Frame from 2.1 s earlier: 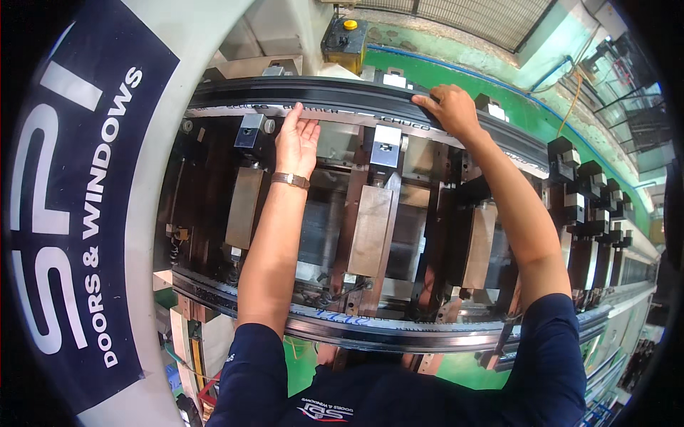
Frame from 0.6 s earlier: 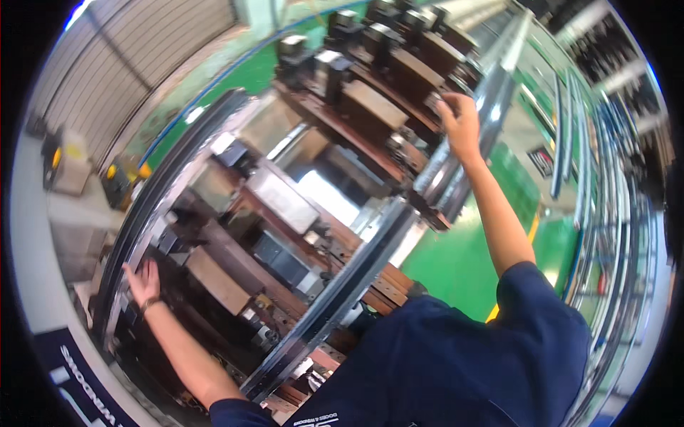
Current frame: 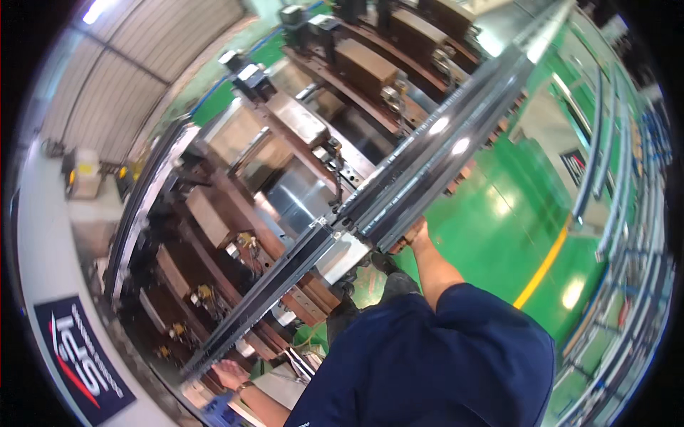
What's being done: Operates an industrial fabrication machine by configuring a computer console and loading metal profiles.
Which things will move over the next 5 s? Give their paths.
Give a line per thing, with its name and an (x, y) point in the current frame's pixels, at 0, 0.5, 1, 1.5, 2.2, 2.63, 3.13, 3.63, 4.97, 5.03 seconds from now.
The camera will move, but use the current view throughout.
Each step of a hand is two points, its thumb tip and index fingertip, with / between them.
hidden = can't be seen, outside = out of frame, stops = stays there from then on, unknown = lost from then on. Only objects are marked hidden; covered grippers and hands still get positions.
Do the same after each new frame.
left hand: (210, 363)/(219, 360) (315, 390)/(323, 390) (346, 388)/(351, 384) (427, 402)/(428, 395) (486, 388)/(485, 382) (497, 400)/(497, 398) (506, 412)/(504, 409) outside outside outside
right hand: (422, 207)/(405, 209) (425, 197)/(412, 200) (429, 195)/(426, 206) (378, 307)/(386, 306) (389, 399)/(388, 391) outside outside outside outside outside

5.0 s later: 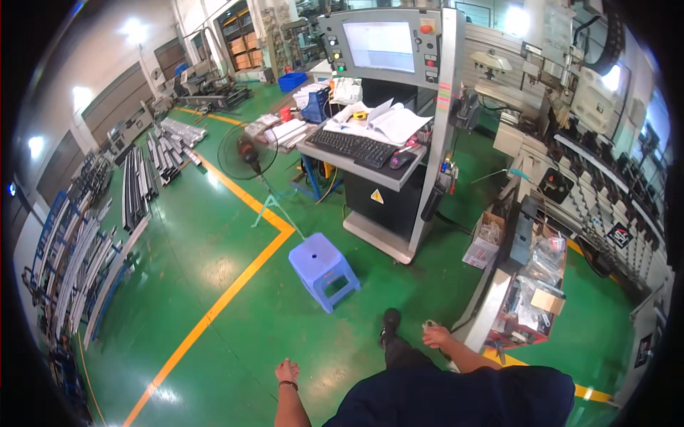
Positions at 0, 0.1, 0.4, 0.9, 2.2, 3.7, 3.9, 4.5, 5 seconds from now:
left hand: (289, 364)/(292, 366) (293, 346)/(295, 349) (318, 302)/(317, 304) (310, 139)/(308, 140) (330, 63)/(325, 57) unknown
right hand: (422, 334)/(422, 336) (425, 319)/(425, 321) (431, 242)/(430, 247) (436, 213)/(432, 215) (396, 154)/(411, 152) (401, 154)/(412, 158) stops

